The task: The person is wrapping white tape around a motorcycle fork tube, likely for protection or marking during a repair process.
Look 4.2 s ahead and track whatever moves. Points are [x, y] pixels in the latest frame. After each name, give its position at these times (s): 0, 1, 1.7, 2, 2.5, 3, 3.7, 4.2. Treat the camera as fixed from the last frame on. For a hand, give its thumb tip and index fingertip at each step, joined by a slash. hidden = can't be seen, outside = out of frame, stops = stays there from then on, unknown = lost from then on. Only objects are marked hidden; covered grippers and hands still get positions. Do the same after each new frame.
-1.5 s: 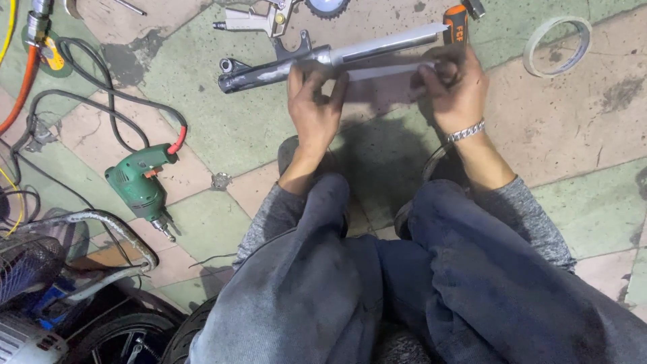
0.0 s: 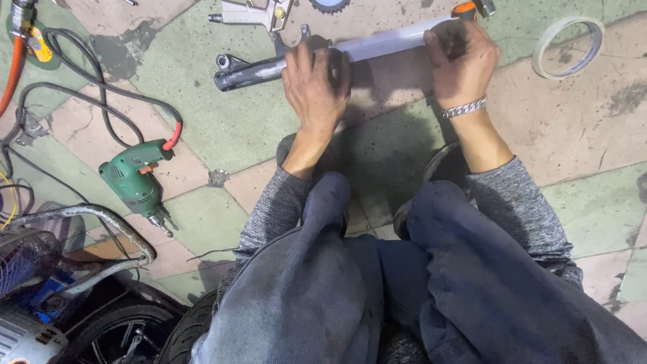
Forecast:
motorcycle fork tube: [339, 54] [339, 51] [350, 48] [352, 45] [349, 45] [349, 50] [352, 48] [350, 55]
strip of white tape: [389, 41] [372, 41] [417, 11] [417, 18] [398, 26] [390, 33] [394, 32] [404, 38]
left hand: [345, 57]/[335, 56] [353, 53]/[341, 34] [428, 24]/[408, 2] [404, 34]/[407, 11] [388, 45]/[375, 21] [339, 65]/[374, 24] [348, 65]/[367, 35] [363, 60]/[375, 40]
right hand: [431, 36]/[437, 35] [379, 56]/[374, 30] [416, 23]/outside [430, 30]/[431, 1] [405, 42]/[411, 5] [433, 26]/[416, 5] [425, 37]/[417, 9] [428, 48]/[422, 20]

